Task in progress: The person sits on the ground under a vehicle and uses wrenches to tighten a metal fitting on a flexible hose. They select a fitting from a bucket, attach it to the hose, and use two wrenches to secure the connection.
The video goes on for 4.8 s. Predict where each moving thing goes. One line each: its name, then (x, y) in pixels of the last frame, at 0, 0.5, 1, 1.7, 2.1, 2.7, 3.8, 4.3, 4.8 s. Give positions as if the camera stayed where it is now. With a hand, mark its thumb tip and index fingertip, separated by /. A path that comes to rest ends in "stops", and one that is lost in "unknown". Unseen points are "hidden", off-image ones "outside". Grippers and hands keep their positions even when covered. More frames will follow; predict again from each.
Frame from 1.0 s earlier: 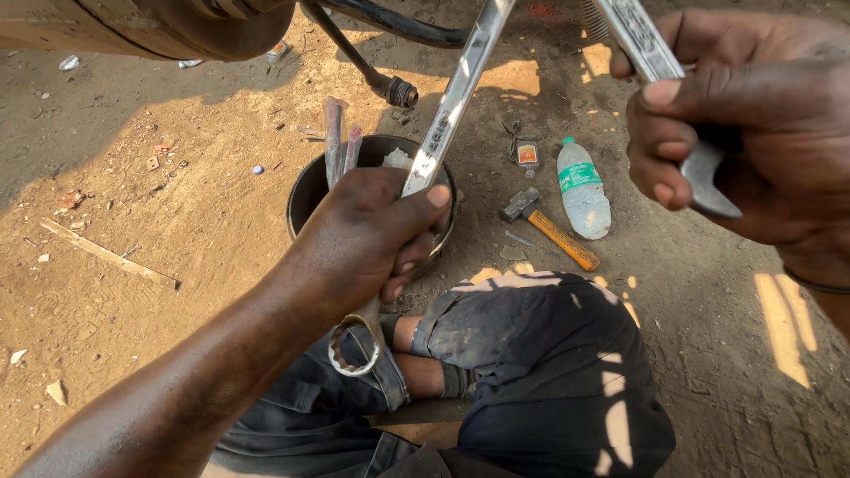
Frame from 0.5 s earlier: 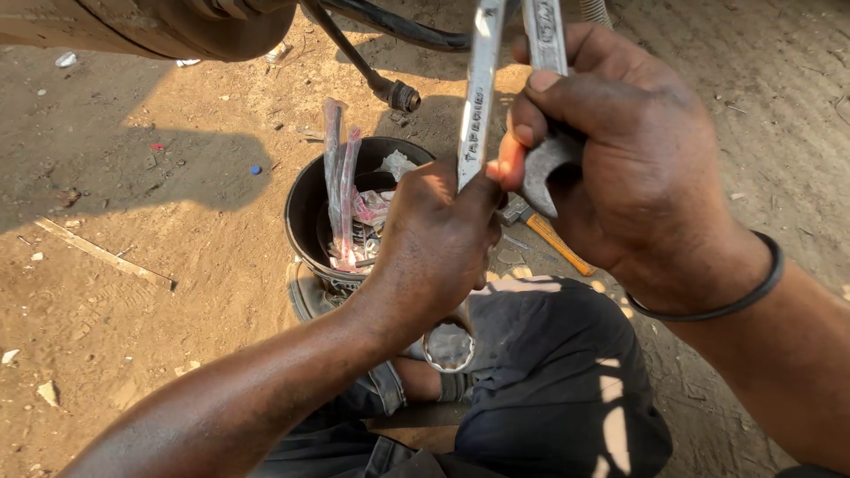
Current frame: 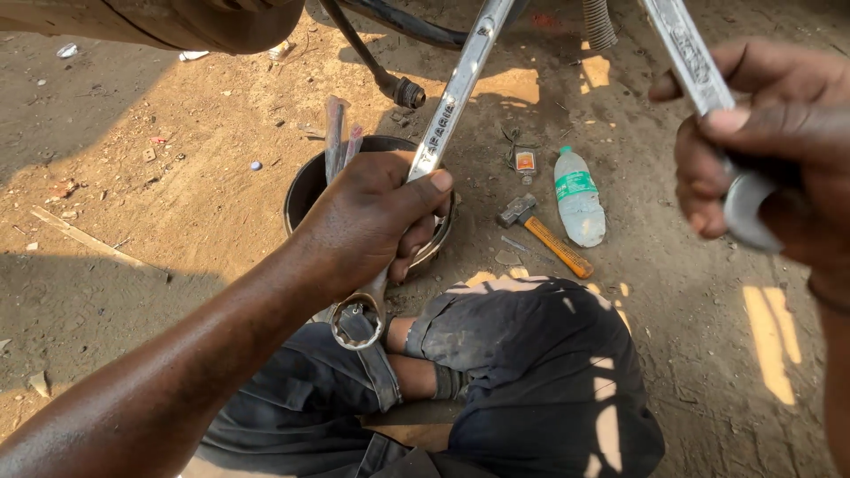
long silver combination wrench: (428, 157) (410, 149) (421, 158) (481, 158) (436, 154) (421, 160) (492, 142) (452, 157) (440, 159)
short open-ended wrench: (701, 80) (751, 6) (694, 52) (569, 69) (709, 63) (717, 37) (597, 53) (658, 109) (760, 3)
left hand: (448, 176)/(437, 220) (415, 184)/(400, 222) (434, 193)/(415, 233) (506, 183)/(496, 219) (456, 182)/(440, 225) (434, 191)/(420, 228) (527, 167)/(526, 212) (477, 182)/(461, 229) (459, 193)/(440, 235)
right hand: (714, 116)/(658, 102) (746, 6)/(671, 31) (703, 67)/(656, 77) (565, 104)/(539, 85) (728, 92)/(681, 97) (740, 54)/(688, 76) (584, 60)/(558, 85) (667, 151)/(629, 164) outside/(711, 45)

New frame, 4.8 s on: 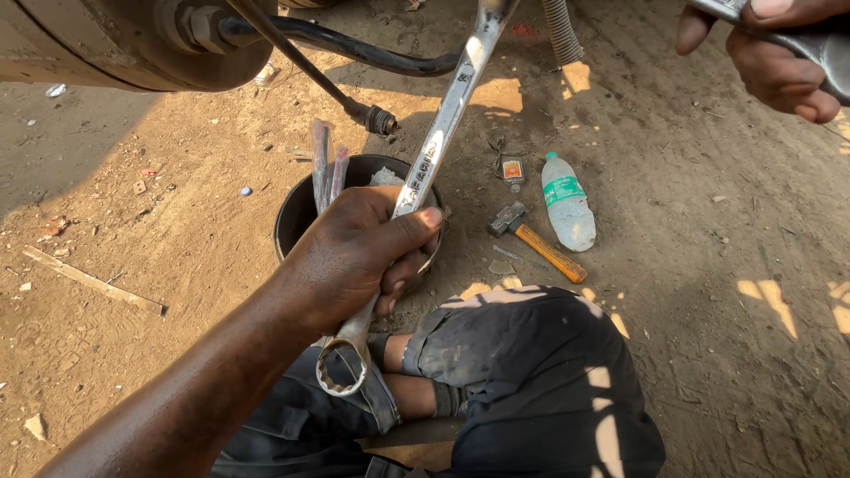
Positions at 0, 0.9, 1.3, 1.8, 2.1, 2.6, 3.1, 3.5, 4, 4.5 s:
long silver combination wrench: (418, 179) (418, 186) (415, 188) (418, 208) (410, 208) (427, 201) (429, 196) (423, 187) (431, 176) (422, 163)
short open-ended wrench: (724, 7) (717, 17) (784, 26) (719, 22) (722, 21) (727, 20) (732, 18) (746, 53) (627, 53) (606, 39)
left hand: (439, 211)/(425, 254) (434, 217)/(425, 260) (436, 220)/(431, 260) (437, 234)/(439, 269) (432, 228)/(433, 264) (448, 222)/(447, 263) (446, 214)/(450, 260) (440, 210)/(444, 254) (445, 207)/(450, 250) (438, 192)/(442, 235)
right hand: (737, 3)/(681, 49) (746, 18)/(693, 64) (716, 4)/(671, 64) (714, 9)/(662, 57) outside/(701, 76) (680, 31)/(795, 91) (751, 10)/(685, 57) (746, 78)/(695, 75) (637, 98)/(645, 57) (644, 82)/(624, 81)

